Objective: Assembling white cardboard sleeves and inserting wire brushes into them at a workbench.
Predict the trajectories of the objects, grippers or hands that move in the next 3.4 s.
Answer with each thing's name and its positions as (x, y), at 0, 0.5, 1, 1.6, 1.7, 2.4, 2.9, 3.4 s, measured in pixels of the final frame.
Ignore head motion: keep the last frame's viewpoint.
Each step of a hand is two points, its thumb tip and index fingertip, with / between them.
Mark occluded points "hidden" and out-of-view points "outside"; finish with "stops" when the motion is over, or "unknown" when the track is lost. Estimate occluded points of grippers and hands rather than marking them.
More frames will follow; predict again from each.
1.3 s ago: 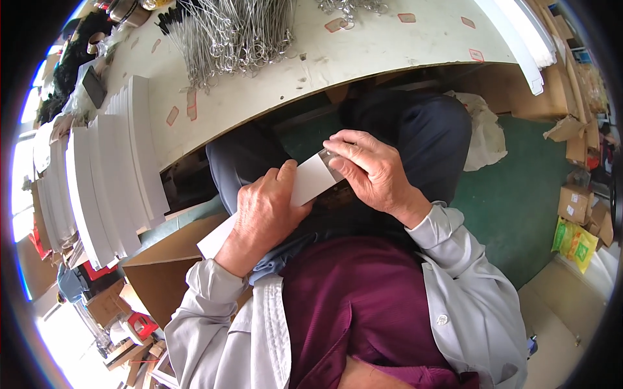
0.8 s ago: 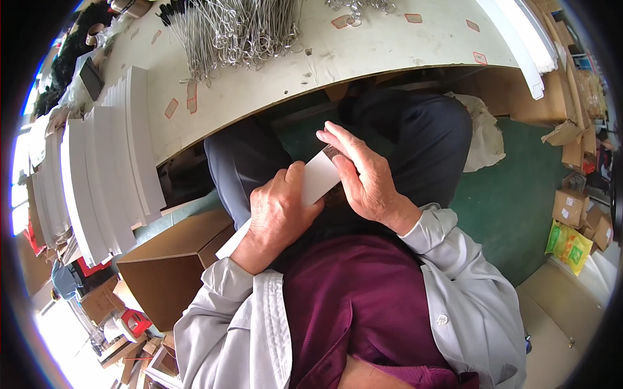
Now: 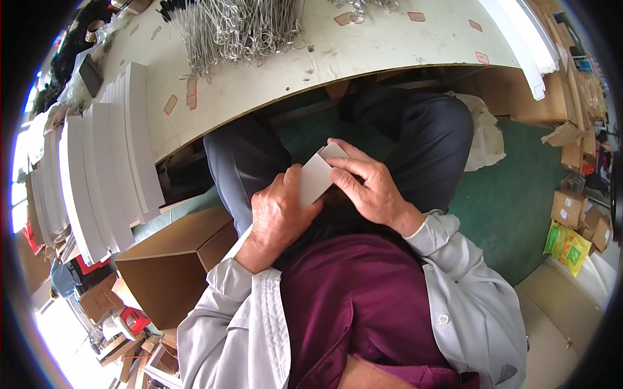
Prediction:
long white cardboard sleeve: (296, 196) (302, 193) (306, 196) (308, 193) (309, 192) (308, 194) (302, 191) (291, 204)
left hand: (320, 197)/(300, 171) (333, 193)/(311, 152) (330, 194)/(317, 163) (328, 189)/(305, 157) (328, 188)/(305, 159) (328, 195)/(308, 167) (322, 188)/(300, 162) (302, 204)/(286, 181)
right hand: (334, 174)/(327, 160) (337, 175)/(322, 172) (330, 174)/(324, 165) (320, 174)/(318, 169) (318, 175)/(317, 169) (323, 165)/(326, 170) (313, 184)/(311, 160) (323, 153)/(317, 139)

